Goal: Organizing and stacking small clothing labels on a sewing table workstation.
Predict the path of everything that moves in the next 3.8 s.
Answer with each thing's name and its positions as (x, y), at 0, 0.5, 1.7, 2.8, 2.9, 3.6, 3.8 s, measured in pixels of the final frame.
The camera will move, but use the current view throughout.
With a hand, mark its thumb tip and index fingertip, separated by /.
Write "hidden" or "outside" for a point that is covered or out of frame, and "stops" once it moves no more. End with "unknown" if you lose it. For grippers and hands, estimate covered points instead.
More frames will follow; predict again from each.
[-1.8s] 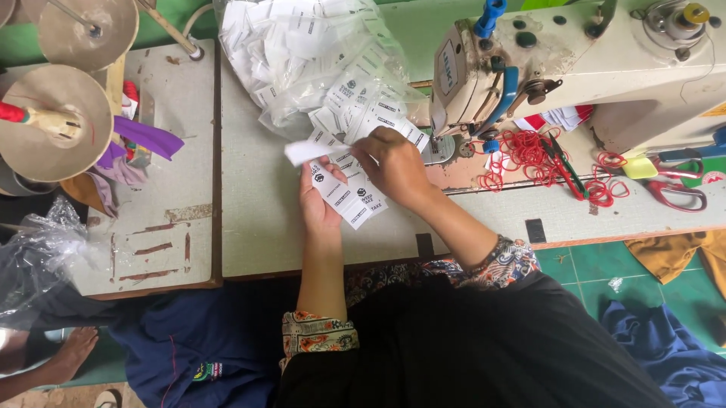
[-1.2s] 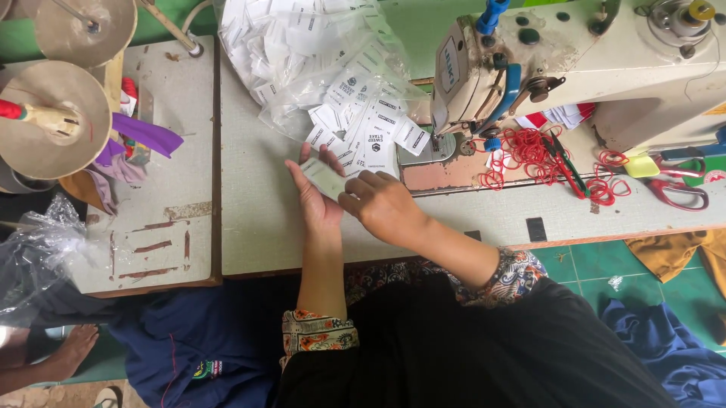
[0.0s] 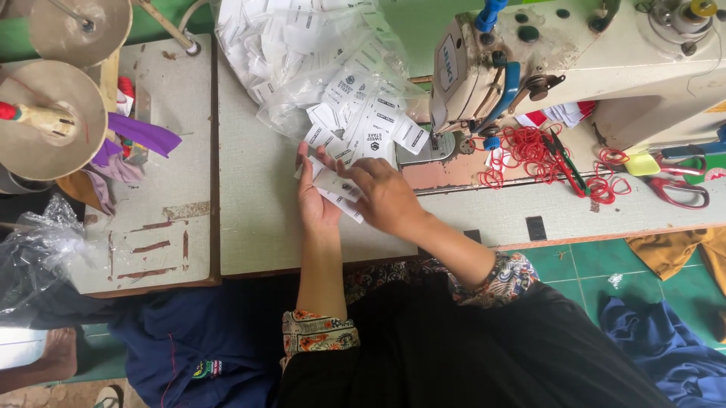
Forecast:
stack of white labels: (336, 190) (345, 195) (349, 204) (338, 190) (337, 191) (345, 200) (345, 198)
white clothing label: hidden (351, 149) (344, 193) hidden hidden hidden hidden
left hand: (303, 159)/(302, 143) (314, 158)/(315, 144) (320, 155)/(344, 156) (304, 157)/(310, 144) (304, 156)/(315, 145) (302, 156)/(332, 144) (313, 155)/(326, 144)
right hand: (353, 196)/(345, 176) (361, 150)/(343, 139) (330, 157)/(323, 157) (383, 139)/(387, 128) (384, 139)/(386, 132) (336, 161)/(328, 158) (338, 150)/(330, 136)

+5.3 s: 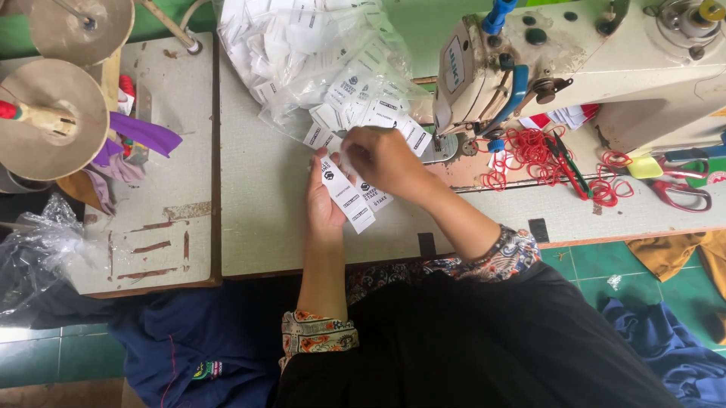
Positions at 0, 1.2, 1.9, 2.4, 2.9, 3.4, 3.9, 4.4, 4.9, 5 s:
stack of white labels: (346, 196) (352, 214) (336, 190) (337, 191) (342, 198) (342, 200) (328, 186) (337, 194) stops
white clothing label: hidden hidden hidden hidden (346, 167) (331, 183) (328, 186) hidden hidden hidden
left hand: (314, 156)/(325, 149) (295, 159)/(323, 149) (303, 161)/(299, 146) (304, 160)/(307, 145) (304, 157)/(309, 141) (286, 163)/(309, 144) (293, 161)/(300, 151) (300, 160)/(305, 150) stops
right hand: (350, 153)/(340, 148) (313, 164)/(311, 157) (364, 160)/(352, 150) (381, 148)/(356, 158) (339, 153)/(330, 141) (327, 162)/(328, 140) (337, 198)/(338, 164) (381, 141)/(363, 137) (375, 139)/(367, 135) (373, 138)/(369, 135)

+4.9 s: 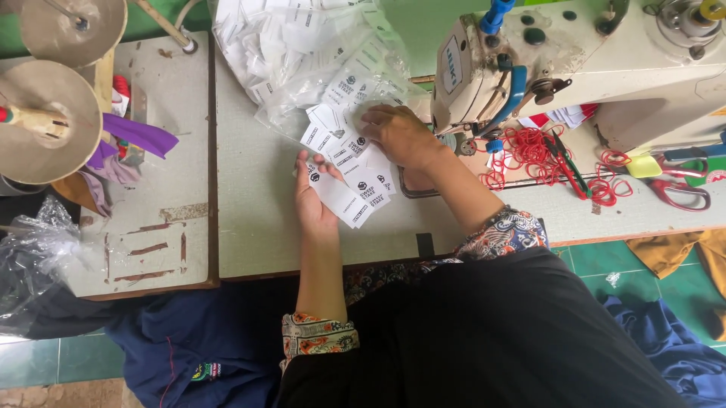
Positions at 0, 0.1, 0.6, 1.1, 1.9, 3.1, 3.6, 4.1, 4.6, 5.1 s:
stack of white labels: (336, 195) (336, 195) (314, 172) (329, 188) (335, 191) (333, 194) (334, 196) (341, 200) (342, 200) (340, 194)
white clothing label: hidden hidden hidden hidden hidden hidden hidden (356, 159) (365, 158) (362, 144)
left hand: (299, 162)/(304, 151) (299, 161)/(305, 151) (291, 161)/(302, 151) (290, 158)/(300, 146) (300, 160)/(296, 146) (299, 162)/(297, 147) (301, 162)/(300, 147) (348, 165)/(329, 143) (347, 165)/(327, 145) (309, 157)/(312, 141)
right hand: (372, 140)/(364, 136) (370, 139)/(366, 136) (326, 177)/(327, 180) (335, 196)/(336, 168) (379, 131)/(363, 125) (370, 161)/(379, 140) (377, 153)/(372, 147) (356, 156)/(354, 144) (362, 150)/(363, 144) (365, 147)/(369, 138)

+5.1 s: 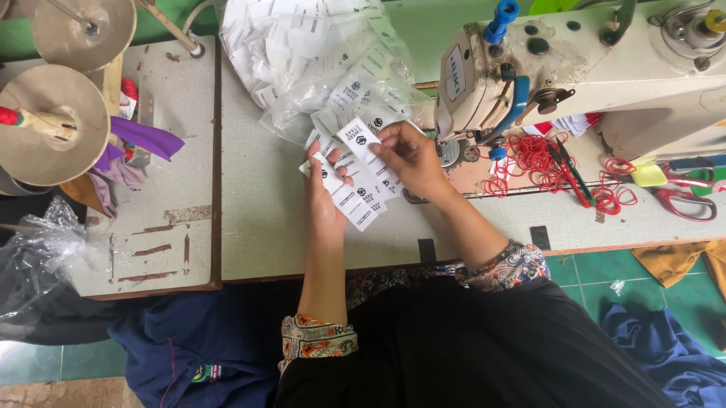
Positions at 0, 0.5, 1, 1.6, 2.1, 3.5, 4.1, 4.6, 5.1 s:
white clothing label: (366, 147) (319, 181) (342, 194) hidden hidden hidden hidden hidden hidden
white clothing label: hidden hidden hidden hidden hidden (368, 170) (368, 170) (347, 164) (333, 191)
left hand: (313, 159)/(316, 144) (285, 169)/(318, 144) (304, 163)/(304, 148) (303, 162)/(312, 154) (306, 162)/(316, 153) (351, 164)/(337, 154) (344, 161)/(332, 153) (301, 158)/(323, 146) (300, 165)/(309, 151)
right hand: (369, 150)/(373, 141) (322, 181)/(317, 172) (371, 155)/(369, 148) (385, 172)/(396, 153) (389, 164)/(389, 159) (367, 165)/(365, 155) (365, 165)/(369, 166) (347, 166)/(350, 143) (330, 184)/(334, 166)

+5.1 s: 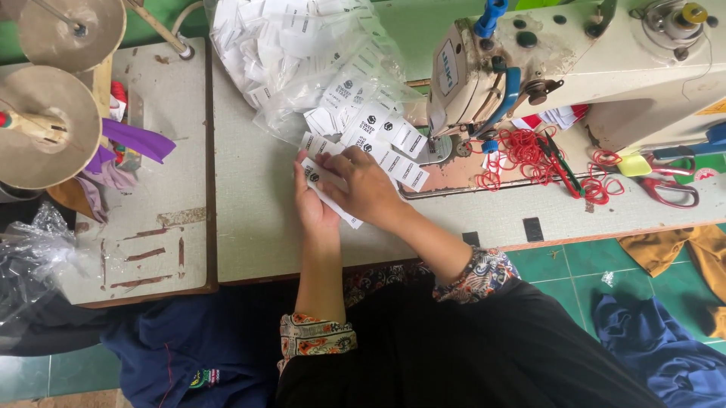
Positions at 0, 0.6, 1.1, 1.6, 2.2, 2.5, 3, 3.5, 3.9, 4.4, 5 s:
stack of white labels: (330, 195) (332, 193) (333, 197) (343, 205) (338, 195) (337, 195) (342, 201) stops
left hand: (293, 165)/(303, 151) (290, 165)/(291, 152) (291, 164)/(301, 149) (292, 159)/(314, 145) (301, 162)/(297, 153) (300, 161)/(303, 152) (318, 160)/(315, 150) (335, 156)/(316, 149) (342, 159)/(322, 151) (341, 158)/(328, 145) (313, 153)/(323, 144)
right hand: (325, 183)/(328, 165) (371, 153)/(372, 141) (376, 156)/(381, 147) (334, 180)/(332, 170) (377, 150)/(384, 136) (376, 157)/(384, 146) (370, 149)/(372, 144) (358, 158)/(349, 137) (359, 149)/(355, 147) (379, 125)/(377, 118) (340, 157)/(340, 124)

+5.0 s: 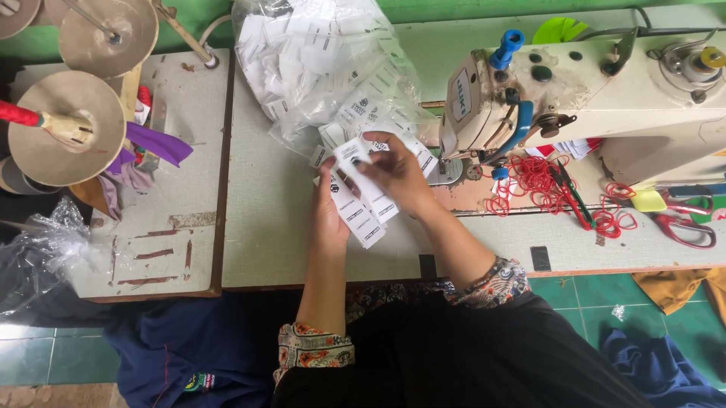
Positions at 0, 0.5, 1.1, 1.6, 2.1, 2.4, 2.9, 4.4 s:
stack of white labels: (355, 215) (340, 205) (338, 202) (343, 208) (355, 215) (356, 215) (351, 209) (335, 213)
white clothing label: (364, 181) (339, 201) hidden hidden hidden hidden hidden hidden
left hand: (326, 168)/(336, 158) (306, 170)/(304, 155) (303, 175)/(297, 163) (322, 176)/(313, 162) (348, 174)/(334, 160) (345, 168)/(338, 161) (344, 173)/(318, 161) (310, 173)/(313, 160)
right hand: (351, 174)/(354, 142) (334, 188)/(339, 169) (384, 165)/(383, 155) (383, 179)/(386, 159) (363, 169)/(366, 156) (360, 167)/(365, 144) (367, 156)/(370, 153) (324, 190)/(322, 170)

